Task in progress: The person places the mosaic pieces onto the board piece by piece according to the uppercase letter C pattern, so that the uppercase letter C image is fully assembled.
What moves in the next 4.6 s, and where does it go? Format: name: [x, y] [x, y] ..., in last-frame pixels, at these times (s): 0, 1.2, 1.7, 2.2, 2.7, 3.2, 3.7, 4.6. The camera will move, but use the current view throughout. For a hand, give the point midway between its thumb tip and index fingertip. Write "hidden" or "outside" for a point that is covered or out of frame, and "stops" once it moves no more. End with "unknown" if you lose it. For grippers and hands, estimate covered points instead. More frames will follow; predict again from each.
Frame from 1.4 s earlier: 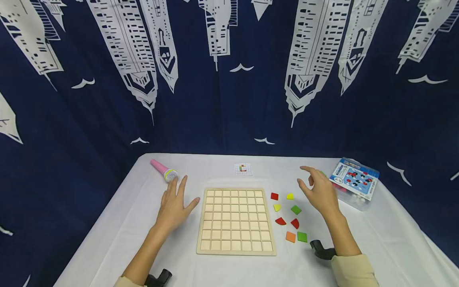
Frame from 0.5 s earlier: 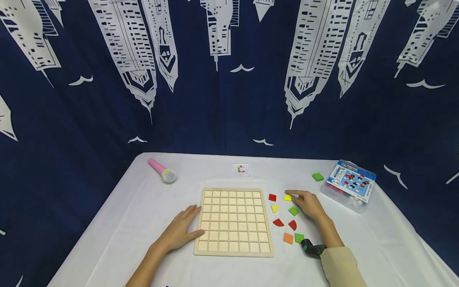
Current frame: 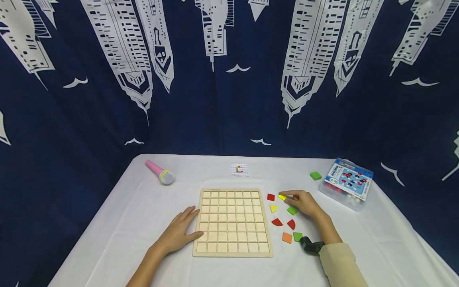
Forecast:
yellow quarter-circle tile: [282, 197] [262, 187] [243, 196] [242, 200] stops
red square tile: [270, 197] [270, 197] [270, 197] [270, 197] [270, 197] [271, 196] [271, 196] [234, 198]
right hand: [287, 197] [266, 188] [246, 197] [245, 200] [247, 200] [264, 193] [278, 197] [240, 198]

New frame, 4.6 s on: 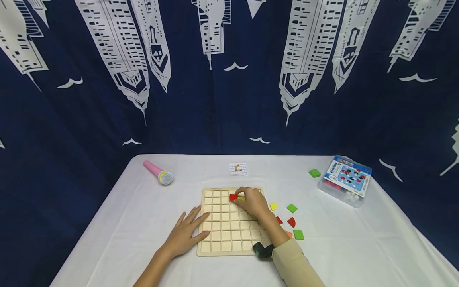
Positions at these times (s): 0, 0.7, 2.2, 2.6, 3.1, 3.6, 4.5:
yellow quarter-circle tile: [273, 206] [273, 206] [275, 204] [275, 203] [277, 202] [277, 201] [227, 196]
right hand: [239, 197] [244, 196] [282, 204] [278, 205] [283, 202] [285, 201] [235, 195]

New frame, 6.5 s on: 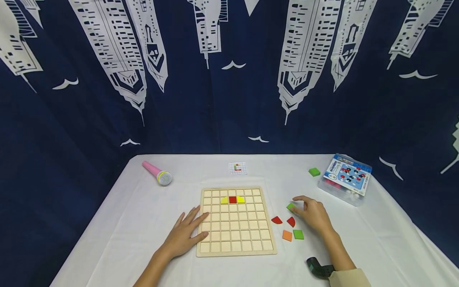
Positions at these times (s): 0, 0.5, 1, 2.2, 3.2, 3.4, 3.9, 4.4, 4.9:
green square tile: [290, 206] [296, 206] [259, 200] [223, 208] stops
green square tile: [298, 234] [298, 234] [298, 234] [298, 234] [298, 234] [298, 234] [292, 226] [240, 218] [224, 216]
right hand: [297, 204] [301, 207] [263, 201] [228, 208] [297, 227] [302, 234] [295, 228] [245, 219] [229, 217]

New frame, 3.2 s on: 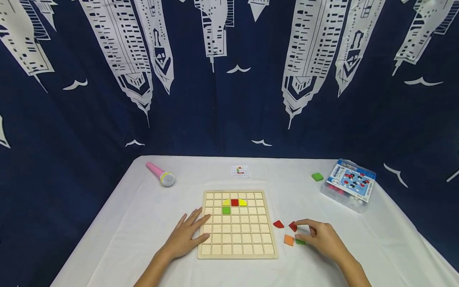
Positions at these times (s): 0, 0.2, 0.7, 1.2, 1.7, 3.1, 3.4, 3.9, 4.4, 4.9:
green square tile: [300, 242] [300, 239] [294, 230] [242, 220] [226, 218] stops
red quarter-circle tile: [278, 225] [278, 225] [278, 225] [278, 225] [278, 225] [278, 223] [275, 215] [234, 222] [227, 227] [227, 227]
right hand: [299, 231] [304, 238] [297, 233] [247, 222] [231, 219] [284, 223] [280, 217] [241, 224] [232, 228] [232, 228]

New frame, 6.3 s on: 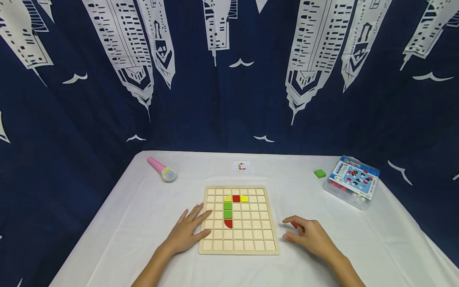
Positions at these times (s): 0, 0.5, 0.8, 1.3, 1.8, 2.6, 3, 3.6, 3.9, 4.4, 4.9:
orange square tile: [290, 236] [290, 236] [286, 227] [251, 221] [238, 223] stops
red quarter-circle tile: [294, 225] [294, 225] [294, 225] [294, 225] [294, 225] [294, 225] [294, 225] [293, 220] [290, 218] [255, 217] [246, 223]
right hand: [287, 229] [296, 238] [290, 229] [257, 222] [243, 224] [265, 221] [296, 221] [296, 221] [293, 219] [259, 219] [249, 224]

